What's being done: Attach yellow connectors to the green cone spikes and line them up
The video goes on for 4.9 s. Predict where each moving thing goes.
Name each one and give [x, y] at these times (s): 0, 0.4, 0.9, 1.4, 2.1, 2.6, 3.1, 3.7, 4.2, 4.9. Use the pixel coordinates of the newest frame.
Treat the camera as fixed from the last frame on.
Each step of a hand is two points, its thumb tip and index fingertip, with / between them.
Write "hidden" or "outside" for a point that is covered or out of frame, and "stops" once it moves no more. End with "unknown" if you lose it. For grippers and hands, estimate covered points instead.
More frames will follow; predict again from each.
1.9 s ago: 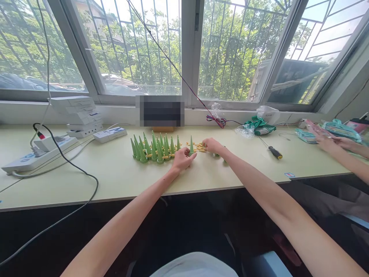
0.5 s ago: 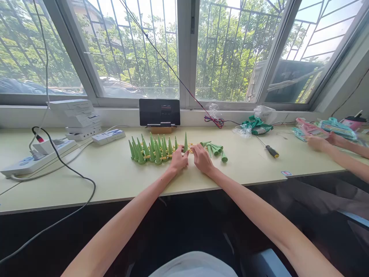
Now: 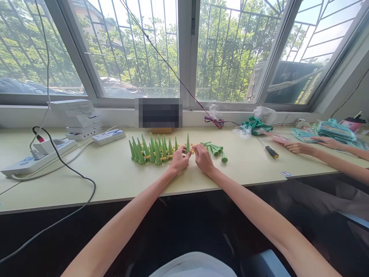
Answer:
right hand: [195, 149]/[191, 149] [197, 148]/[193, 149] [195, 148]/[192, 151] [195, 149]/[192, 150] [195, 149]/[195, 152] [195, 149]/[197, 155] [194, 149]/[197, 156] stops

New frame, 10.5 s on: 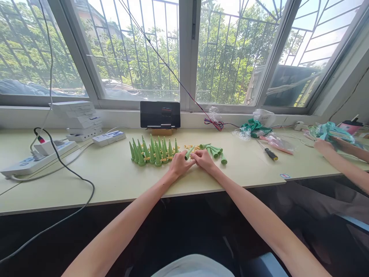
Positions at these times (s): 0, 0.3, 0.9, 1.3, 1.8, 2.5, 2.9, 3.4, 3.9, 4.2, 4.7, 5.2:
left hand: [195, 159]/[189, 158] [194, 158]/[189, 158] [192, 157]/[192, 154] stops

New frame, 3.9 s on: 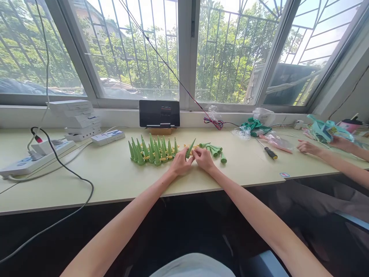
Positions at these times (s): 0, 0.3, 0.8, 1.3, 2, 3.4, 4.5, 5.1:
green cone spike: [190, 149] [190, 149] [190, 149] [190, 149] [191, 150] [182, 146] [189, 155] [190, 157]
small yellow connector: [193, 153] [192, 153] [193, 153] [192, 153] [192, 154] hidden hidden [192, 161]
left hand: [193, 157]/[193, 151] [192, 153]/[194, 153] [192, 153]/[194, 150] [192, 155]/[194, 152] [195, 157]/[193, 149] [191, 150]/[185, 144] [193, 155]/[189, 156] [188, 150]/[189, 153]
right hand: [193, 151]/[194, 157] [193, 151]/[194, 158] [193, 151]/[194, 158] [193, 150]/[194, 157] [191, 152]/[194, 160] [186, 166]/[186, 166] [196, 149]/[195, 152] [191, 151]/[191, 152]

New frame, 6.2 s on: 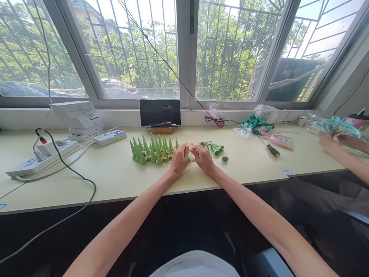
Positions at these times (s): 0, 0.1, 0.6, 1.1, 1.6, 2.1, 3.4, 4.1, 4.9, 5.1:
green cone spike: [191, 155] [191, 155] [191, 155] [191, 155] [191, 155] [192, 155] [190, 147] stops
left hand: [187, 147]/[188, 153] [187, 147]/[188, 153] [187, 147]/[188, 154] [187, 148]/[187, 154] [192, 153]/[190, 156] [194, 157]/[191, 157] [185, 147]/[186, 146] stops

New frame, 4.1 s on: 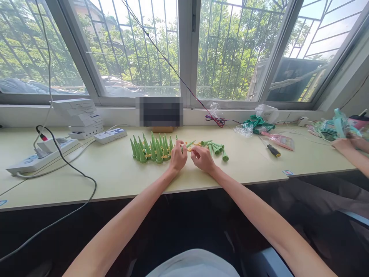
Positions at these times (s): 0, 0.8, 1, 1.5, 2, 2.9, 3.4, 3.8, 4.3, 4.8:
left hand: [184, 145]/[185, 144] [185, 145]/[186, 145] [185, 145]/[185, 145] [186, 145]/[185, 145] [190, 147]/[187, 142] [193, 149]/[189, 144] [194, 149]/[191, 147] [196, 150]/[194, 152] stops
right hand: [193, 153]/[192, 156] [193, 153]/[192, 156] [192, 152]/[192, 153] [191, 151]/[190, 151] [195, 148]/[193, 149] stops

